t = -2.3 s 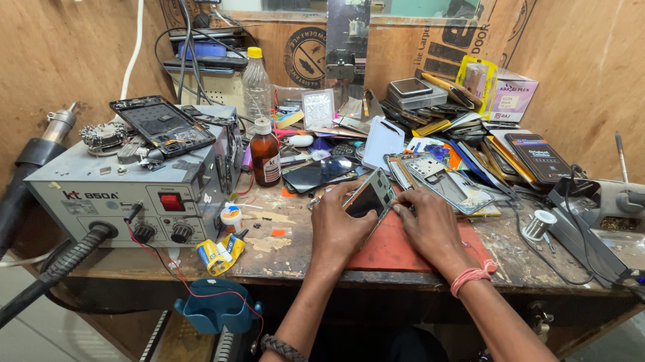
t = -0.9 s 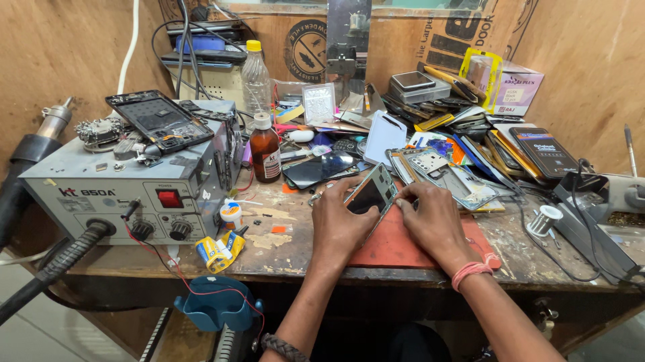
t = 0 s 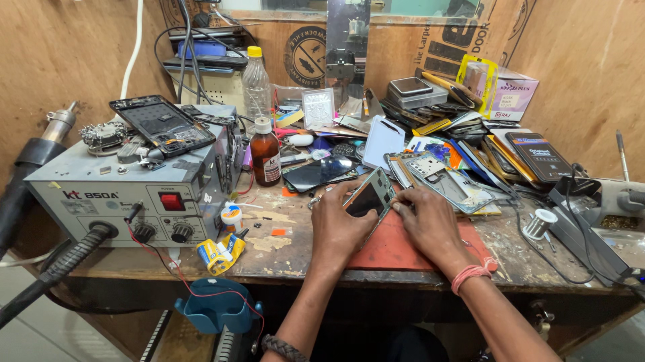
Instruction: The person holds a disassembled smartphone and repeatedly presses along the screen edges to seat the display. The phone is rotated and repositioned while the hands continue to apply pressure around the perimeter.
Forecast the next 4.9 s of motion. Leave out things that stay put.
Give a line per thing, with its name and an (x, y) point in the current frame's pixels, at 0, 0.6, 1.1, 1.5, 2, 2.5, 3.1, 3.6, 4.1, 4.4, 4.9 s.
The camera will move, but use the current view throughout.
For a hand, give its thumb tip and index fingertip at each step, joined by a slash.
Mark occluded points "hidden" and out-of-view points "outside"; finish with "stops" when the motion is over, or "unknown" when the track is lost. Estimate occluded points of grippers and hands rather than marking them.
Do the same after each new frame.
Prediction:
right hand: (396, 205)/(400, 199) (399, 200)/(401, 197) (397, 204)/(400, 198) (395, 208)/(398, 201) (395, 205)/(399, 201) (394, 211)/(396, 205) (389, 217)/(390, 212) (386, 220)/(388, 214) (386, 225)/(386, 218) (382, 227)/(384, 220) (382, 229)/(382, 223)

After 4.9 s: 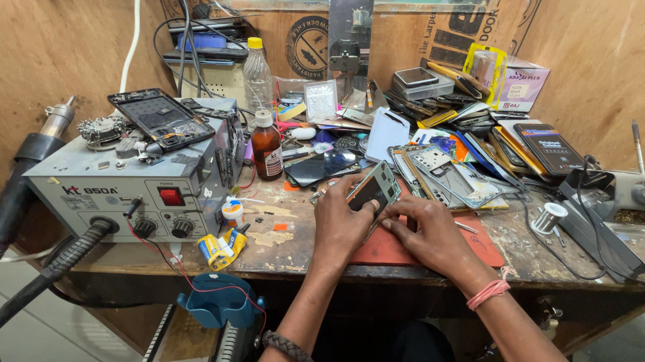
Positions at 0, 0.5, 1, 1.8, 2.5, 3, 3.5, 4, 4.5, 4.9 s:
left hand: (373, 204)/(363, 180) (374, 203)/(364, 178) (374, 203)/(365, 178) (391, 200)/(381, 192) (348, 176)/(348, 179) (379, 200)/(352, 165) (376, 199)/(370, 182) (376, 199)/(372, 190) stops
right hand: (385, 225)/(385, 218) (382, 228)/(384, 221) (383, 235)/(384, 227) (400, 206)/(397, 196) (413, 198)/(410, 191) (409, 203)/(410, 197) (394, 216)/(394, 211) stops

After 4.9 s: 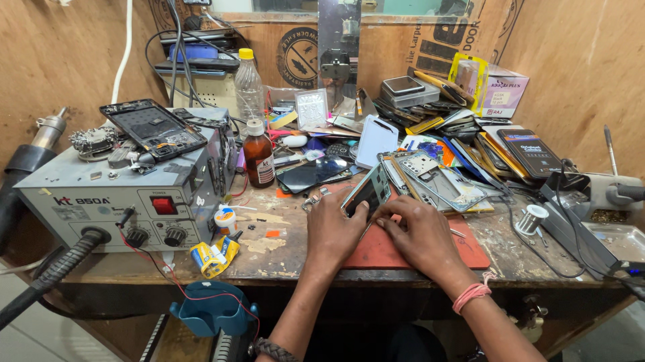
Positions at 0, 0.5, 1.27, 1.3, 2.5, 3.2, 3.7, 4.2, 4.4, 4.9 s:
right hand: (378, 221)/(380, 216) (376, 224)/(375, 216) (374, 232)/(370, 222) (373, 233)/(369, 223) (371, 229)/(375, 223) (374, 227)/(375, 218) stops

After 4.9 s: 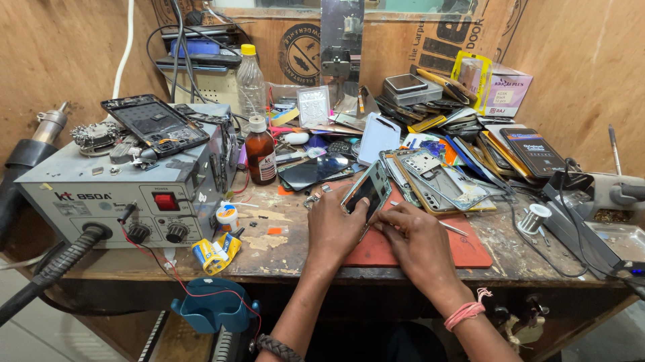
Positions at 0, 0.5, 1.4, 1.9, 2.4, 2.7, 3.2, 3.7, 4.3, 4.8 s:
right hand: (377, 226)/(377, 215) (375, 226)/(378, 216) (375, 231)/(374, 219) (371, 235)/(370, 226) (373, 232)/(373, 223) (372, 233)/(371, 225) (370, 235)/(370, 227) (368, 239)/(368, 229) stops

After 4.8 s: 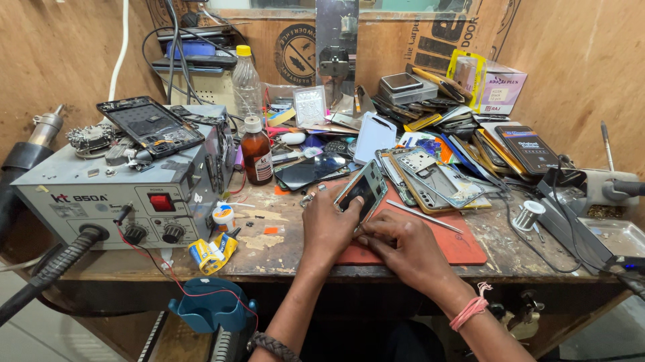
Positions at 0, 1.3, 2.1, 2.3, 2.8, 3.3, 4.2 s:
disassembled smartphone with pale green frame: (362, 193) (363, 198) (346, 188) (346, 187) (347, 189) (347, 190) (359, 192)
left hand: (359, 199)/(354, 191) (359, 197)/(351, 186) (360, 199)/(335, 181) (360, 199)/(336, 183) (362, 199)/(339, 180) (361, 200)/(337, 184) (373, 204)/(368, 205)
right hand: (364, 242)/(362, 231) (366, 236)/(366, 232) (383, 217)/(388, 213) (384, 217)/(389, 213) (382, 221)/(387, 215) (381, 216)/(386, 211) (382, 208)/(380, 205)

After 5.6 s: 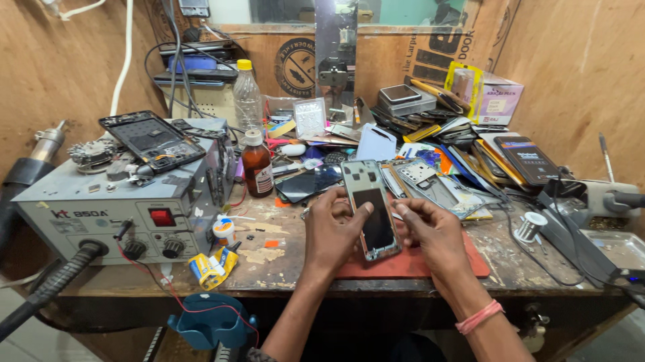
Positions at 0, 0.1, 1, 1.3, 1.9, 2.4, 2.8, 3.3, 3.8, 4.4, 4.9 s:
disassembled smartphone with pale green frame: (370, 209) (357, 201) stops
left hand: (368, 208)/(357, 200) (360, 199)/(345, 187) (358, 204)/(338, 174) (359, 204)/(338, 174) (360, 205)/(338, 175) (362, 206)/(338, 175) (361, 208)/(339, 176) (362, 207)/(341, 175) (362, 208)/(341, 176) (360, 206)/(340, 176) (361, 205)/(345, 176)
right hand: (402, 210)/(396, 208) (401, 212)/(397, 210) (383, 220)/(388, 218) (383, 220)/(389, 219) (383, 220)/(388, 218) (379, 225)/(384, 221) (384, 229)/(389, 225) (384, 227)/(390, 218) (387, 231)/(391, 223) (390, 225)/(394, 218) (387, 219)/(389, 213)

